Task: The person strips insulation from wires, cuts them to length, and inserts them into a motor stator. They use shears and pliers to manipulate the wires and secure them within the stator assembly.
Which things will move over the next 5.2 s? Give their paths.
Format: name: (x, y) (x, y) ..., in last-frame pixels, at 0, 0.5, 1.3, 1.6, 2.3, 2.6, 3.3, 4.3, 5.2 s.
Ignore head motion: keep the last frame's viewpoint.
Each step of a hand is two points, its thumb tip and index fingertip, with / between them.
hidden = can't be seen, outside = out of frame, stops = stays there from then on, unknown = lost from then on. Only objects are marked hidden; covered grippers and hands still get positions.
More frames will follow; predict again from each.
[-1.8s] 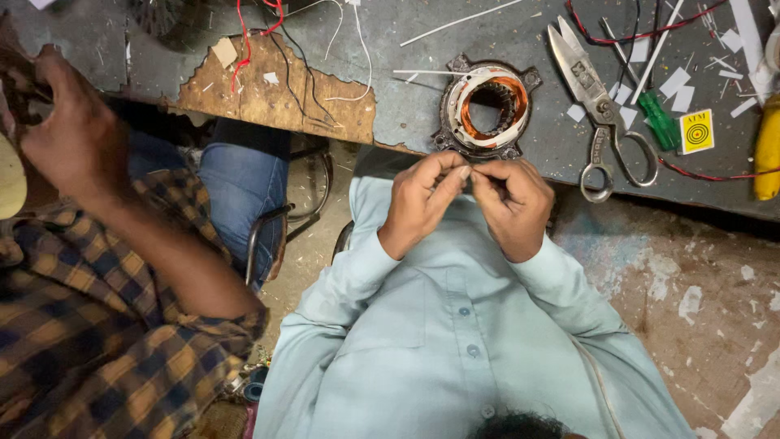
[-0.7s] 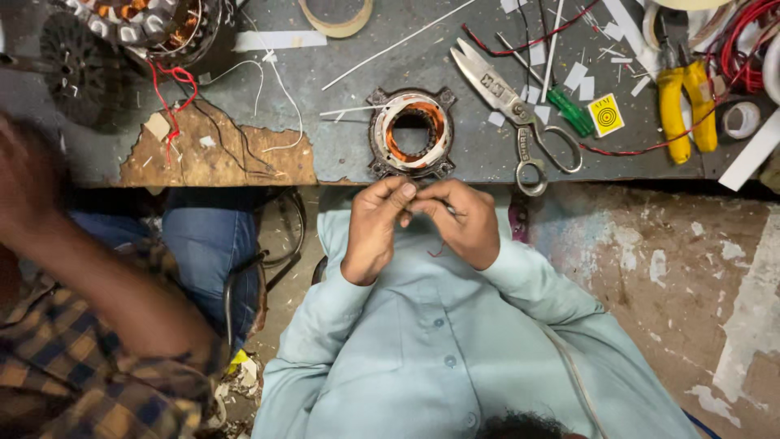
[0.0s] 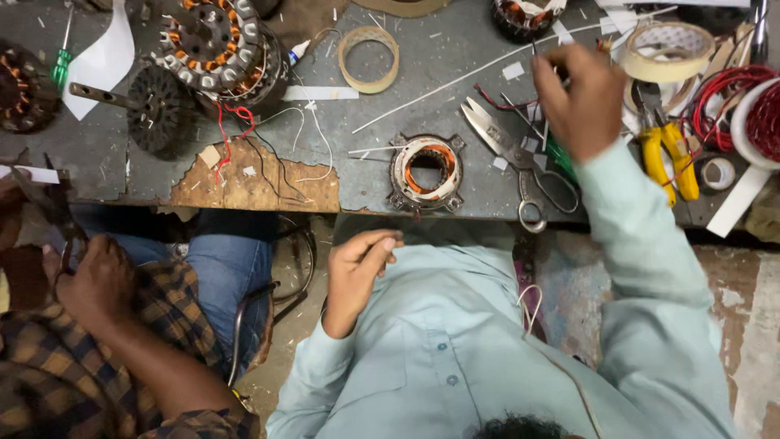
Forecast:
large metal shears: (520, 161) (520, 161) (511, 192) (491, 242) (493, 233) (540, 219) (493, 136) stops
short thin red wire: (401, 239) (425, 237) (465, 234) (466, 226) (445, 221) (449, 217) (468, 251) (378, 178) (370, 177)
left hand: (393, 239)/(399, 228) (386, 269)/(387, 278) (454, 236)/(458, 229) (455, 226)/(458, 218) (444, 225)/(448, 217) (439, 221)/(442, 214) (458, 259)/(459, 245) (381, 187)/(384, 177) (373, 184)/(377, 179)
right hand: (543, 66)/(544, 68) (451, 294)/(445, 293) (519, 242)/(532, 223) (478, 291)/(485, 273) (505, 262)/(530, 261) (530, 225)/(548, 236) (465, 281)/(456, 238) (384, 182)/(373, 173) (377, 183)/(369, 172)

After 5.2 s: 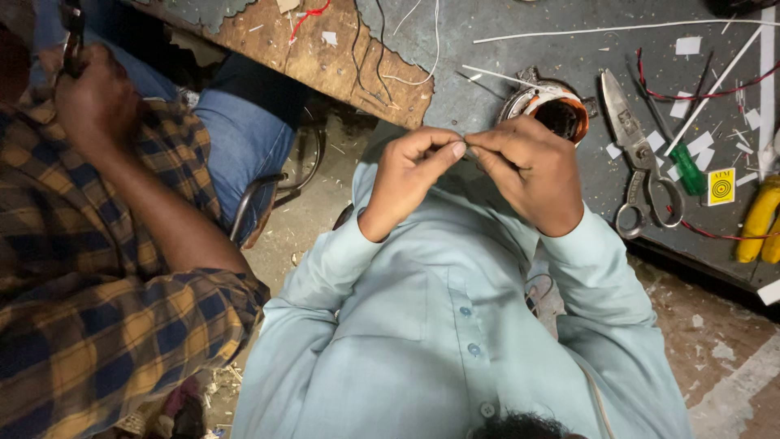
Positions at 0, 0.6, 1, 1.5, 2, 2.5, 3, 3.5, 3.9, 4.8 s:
left hand: (460, 150)/(463, 145) (446, 144)/(446, 133) (453, 131)/(451, 121) (463, 156)/(464, 148) (461, 153)/(459, 150) (458, 147)/(459, 143) (452, 123)/(451, 113) (457, 137)/(454, 130) (461, 147)/(459, 139) (454, 135)/(454, 129)
right hand: (476, 151)/(474, 136) (477, 148)/(477, 136) (478, 148)/(477, 137) (479, 144)/(479, 136) (479, 145)/(479, 135) (479, 142)/(478, 132) (480, 139)/(480, 129) (479, 143)/(479, 131) (478, 142)/(478, 131) (478, 136)/(479, 125)

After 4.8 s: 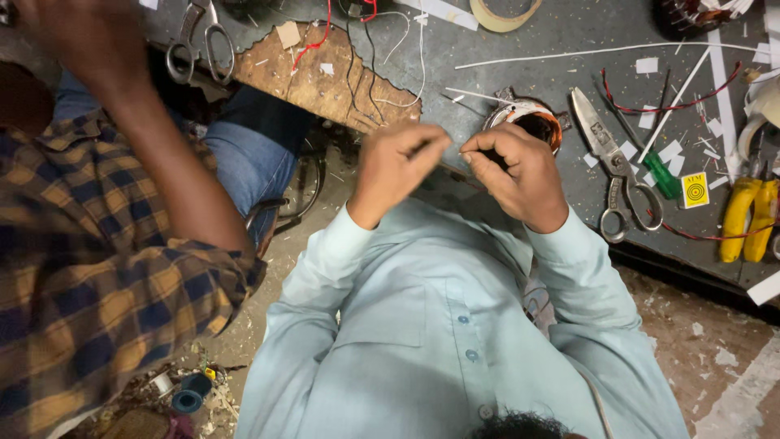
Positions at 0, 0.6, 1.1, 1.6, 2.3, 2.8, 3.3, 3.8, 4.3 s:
large metal shears: (615, 163) (615, 163) (615, 163) (615, 163) (615, 163) (599, 155) (595, 223) (469, 255) (469, 250)
short thin red wire: (458, 168) (464, 156) (461, 169) (459, 166) (461, 168) (492, 178) (492, 178) (484, 183) (489, 185)
left hand: (449, 157)/(449, 152) (453, 163)/(454, 156) (451, 152)/(449, 146) (449, 155)/(448, 150) (438, 142)/(438, 131) (431, 175)/(432, 158) (442, 178)/(435, 154) (442, 184)/(444, 171) (440, 190)/(443, 174)
right hand: (471, 158)/(472, 148) (471, 156)/(472, 149) (471, 159)/(472, 152) (472, 157)/(473, 150) (470, 158)/(471, 149) (593, 193)/(599, 180) (549, 272)/(572, 257) (478, 304)/(478, 298) (473, 298)/(473, 291)

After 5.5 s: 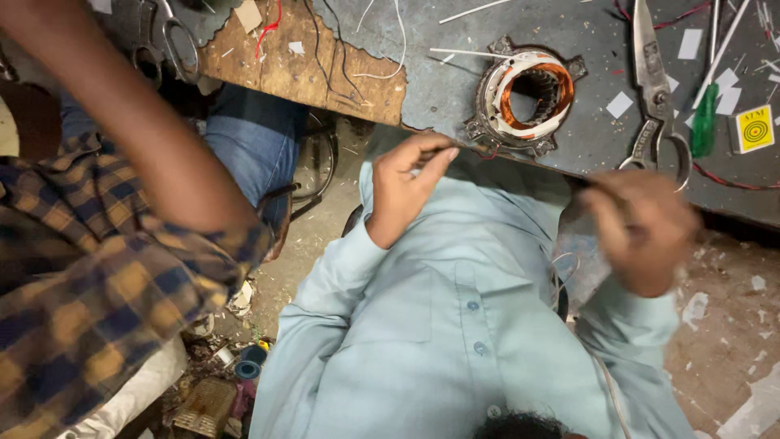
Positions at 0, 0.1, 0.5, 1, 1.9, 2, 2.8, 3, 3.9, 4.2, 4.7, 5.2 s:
short thin red wire: (484, 152) (486, 155) (486, 165) (487, 167) (496, 173) (500, 174) (505, 154) stops
red wire of a twisted pair: (673, 21) (673, 21) (673, 21) (673, 21) (673, 21) (673, 21) (736, 47) (717, 70) (601, 214) (589, 219) (569, 212) (691, 211)
short thin black wire: hidden hidden hidden hidden hidden hidden hidden hidden (537, 212) (530, 218) (515, 215) (481, 216)
left hand: (450, 152)/(446, 139) (454, 156)/(455, 143) (468, 172)/(467, 161) (474, 170)/(472, 162) (476, 167)/(490, 169) (479, 171)/(492, 171) (446, 184)/(446, 151) (432, 185)/(437, 164) (518, 197)/(525, 179) (522, 195)/(525, 177) (515, 198)/(522, 198) (365, 180)/(357, 184)
right hand: (582, 189)/(594, 174) (515, 212)/(528, 180) (495, 177)/(501, 165) (494, 172)/(499, 174) (499, 181)/(508, 173) (502, 183)/(512, 175) (679, 61)/(678, 55) (719, 32)/(722, 33) (529, 220)/(539, 210) (519, 224)/(536, 210) (524, 230)/(504, 236) (587, 239)/(573, 232)

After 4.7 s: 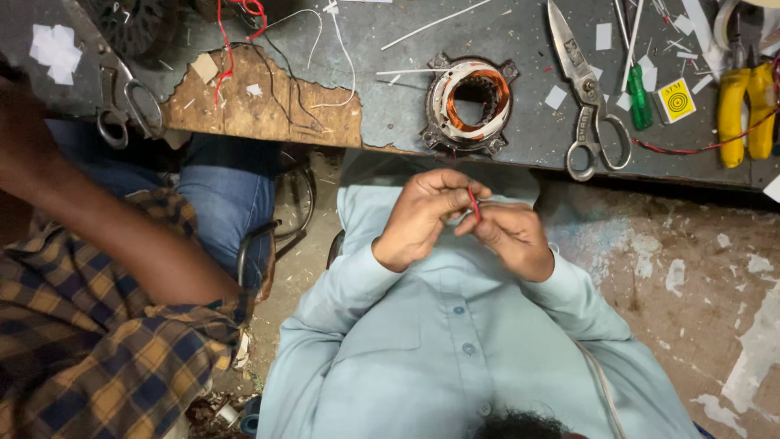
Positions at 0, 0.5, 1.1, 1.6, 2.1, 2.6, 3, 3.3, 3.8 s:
large metal shears: (587, 91) (587, 91) (587, 111) (514, 223) (522, 210) (621, 139) (615, 77) stops
red wire of a twisted pair: (475, 207) (516, 207) hidden hidden hidden hidden hidden hidden hidden
short thin black wire: (469, 210) (428, 218) (474, 241) (492, 198) (470, 187) (475, 185) (492, 226) (526, 203) (523, 195)
left hand: (466, 194)/(473, 193) (304, 205)/(297, 209) (462, 244)/(468, 233) (481, 201)/(483, 191) (467, 194)/(469, 181) (460, 189)/(469, 177) (490, 236)/(495, 220) (367, 93)/(364, 61) (391, 118)/(379, 113)
right hand: (478, 224)/(464, 232) (538, 223)/(525, 218) (577, 179)/(588, 157) (492, 257)/(500, 245) (516, 227)/(552, 229) (604, 189)/(611, 182) (490, 248)/(480, 210) (534, 211)/(530, 202) (529, 199)/(527, 189)

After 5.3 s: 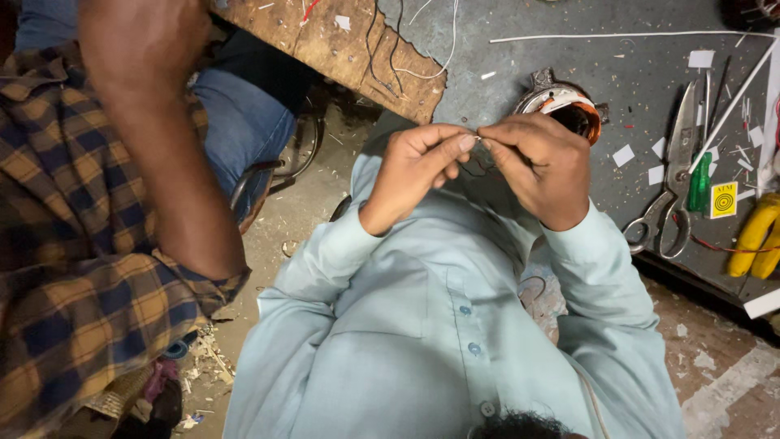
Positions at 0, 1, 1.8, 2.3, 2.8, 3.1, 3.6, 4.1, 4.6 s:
left hand: (467, 142)/(474, 141) (457, 128)/(455, 118) (469, 165)/(468, 156) (470, 154)/(468, 144) (464, 139)/(467, 139) (461, 122)/(458, 115) (461, 131)/(459, 121) (464, 138)/(465, 132) (474, 158)/(474, 146)

